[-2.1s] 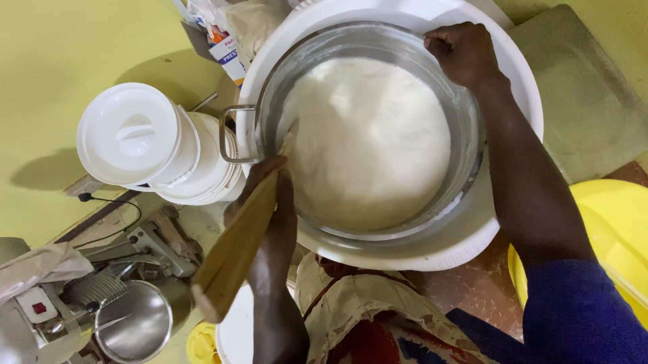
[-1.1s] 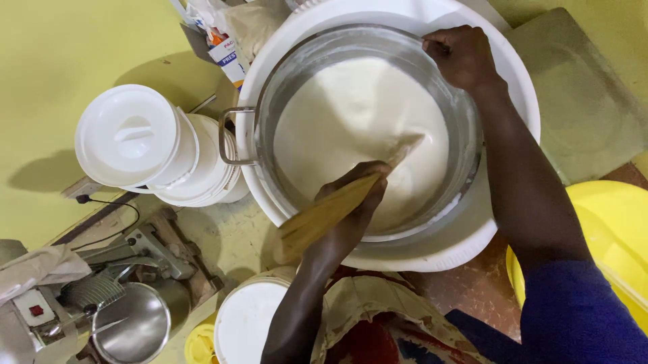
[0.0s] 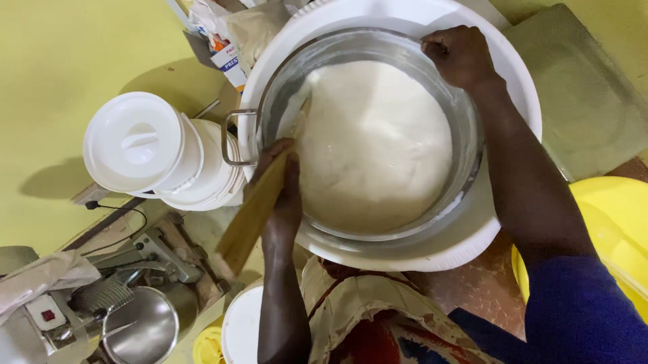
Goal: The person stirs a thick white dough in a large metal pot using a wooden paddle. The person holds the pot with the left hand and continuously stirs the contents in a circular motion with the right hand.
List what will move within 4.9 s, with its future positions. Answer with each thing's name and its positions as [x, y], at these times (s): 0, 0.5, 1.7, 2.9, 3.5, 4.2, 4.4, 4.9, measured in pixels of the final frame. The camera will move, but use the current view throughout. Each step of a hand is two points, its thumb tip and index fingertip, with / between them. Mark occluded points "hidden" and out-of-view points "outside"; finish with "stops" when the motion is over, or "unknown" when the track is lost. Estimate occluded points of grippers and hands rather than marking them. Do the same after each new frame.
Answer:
long wooden paddle: [267, 186] [315, 189] [225, 226] [336, 194] [254, 206] [228, 193] [259, 181] [312, 193]
left hand: [291, 155]/[293, 146] [344, 159]/[347, 148] [270, 203]/[275, 192] [378, 181]/[384, 176] [303, 189]/[309, 184] [254, 170]/[258, 158] [285, 159]/[288, 148] [358, 180]/[365, 179]
right hand: [427, 49]/[421, 47] [424, 49]/[438, 58] [430, 48]/[422, 48] [423, 47]/[421, 44] [427, 47]/[421, 43] [430, 46]/[421, 45] [423, 46]/[421, 39] [425, 46]/[422, 45]

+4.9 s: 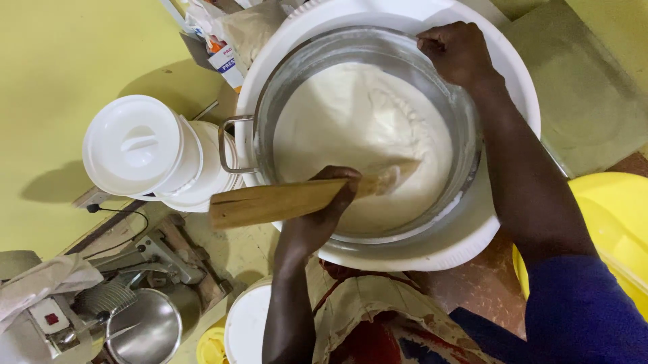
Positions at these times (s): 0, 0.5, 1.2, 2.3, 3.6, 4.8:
long wooden paddle: [307, 196] [229, 235] [274, 193] [209, 220] [319, 117] [311, 174]
left hand: [352, 182]/[360, 181] [275, 211]/[283, 200] [309, 168]/[314, 156] [243, 200]/[244, 185] [363, 125]/[363, 119] [344, 155]/[343, 144]
right hand: [420, 44]/[417, 43] [422, 43]/[432, 54] [419, 43]/[417, 40] [423, 44]/[418, 44] [420, 44]/[417, 48] [420, 47]/[416, 43]

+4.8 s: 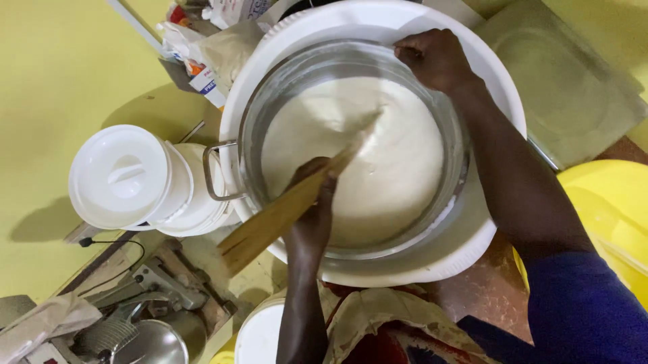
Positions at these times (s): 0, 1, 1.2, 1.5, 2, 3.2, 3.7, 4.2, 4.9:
long wooden paddle: [299, 196] [219, 235] [258, 206] [307, 201] [275, 239] [319, 213] [272, 245] [213, 253] [315, 215]
left hand: [330, 174]/[328, 161] [257, 199]/[254, 192] [286, 178]/[281, 167] [344, 184]/[342, 173] [321, 221]/[323, 212] [360, 198]/[359, 184] [321, 226]/[323, 219] [246, 216]/[240, 206] [354, 195]/[354, 184]
right hand: [397, 53]/[393, 50] [398, 50]/[393, 46] [397, 50]/[393, 44] [397, 51]/[395, 50] [397, 49]/[393, 47] [395, 49]/[392, 48] [396, 50]/[392, 47] [396, 49]/[404, 57] [396, 50]/[392, 49]

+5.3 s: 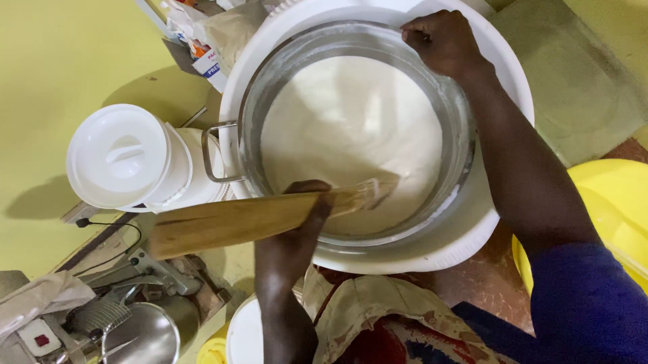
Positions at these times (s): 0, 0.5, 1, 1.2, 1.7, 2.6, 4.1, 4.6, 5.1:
long wooden paddle: [277, 213] [215, 223] [314, 200] [329, 199] [243, 224] [267, 191] [227, 198] [294, 189] [248, 210]
left hand: [325, 198]/[327, 191] [252, 189]/[250, 179] [351, 172]/[346, 156] [370, 183]/[369, 173] [289, 199]/[294, 186] [298, 159]/[297, 150] [253, 165]/[254, 158] [333, 169]/[335, 162] [291, 194]/[298, 186]
right hand: [404, 35]/[400, 30] [404, 32]/[403, 32] [403, 35]/[423, 45] [404, 35]/[403, 37] [404, 33]/[402, 36] [403, 34]/[400, 30] [406, 34]/[424, 43] [404, 35]/[402, 34] [404, 34]/[401, 34]

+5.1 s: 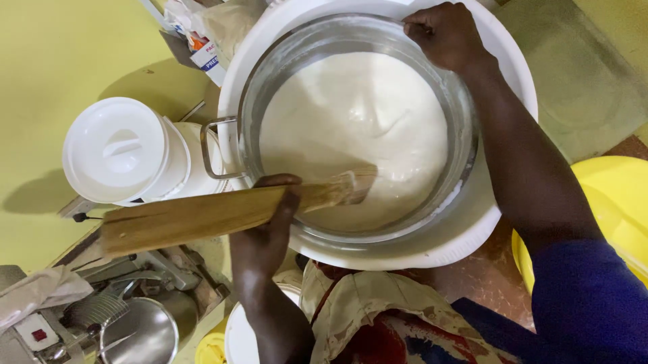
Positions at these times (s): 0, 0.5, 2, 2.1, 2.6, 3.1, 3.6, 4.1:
long wooden paddle: [247, 207] [211, 212] [216, 210] [230, 196] [299, 191] [226, 229] [221, 203] [295, 190]
left hand: [291, 191]/[298, 183] [243, 178]/[245, 171] [246, 175]/[247, 166] [259, 169]/[259, 158] [339, 172]/[343, 165] [274, 204]/[279, 196] [248, 173]/[247, 159] [338, 164]/[338, 154]
right hand: [406, 28]/[403, 29] [406, 30]/[405, 32] [406, 30]/[419, 39] [406, 29]/[410, 34] [406, 28]/[425, 38] [407, 27]/[406, 31] [405, 26]/[402, 26] [405, 29]/[414, 38]

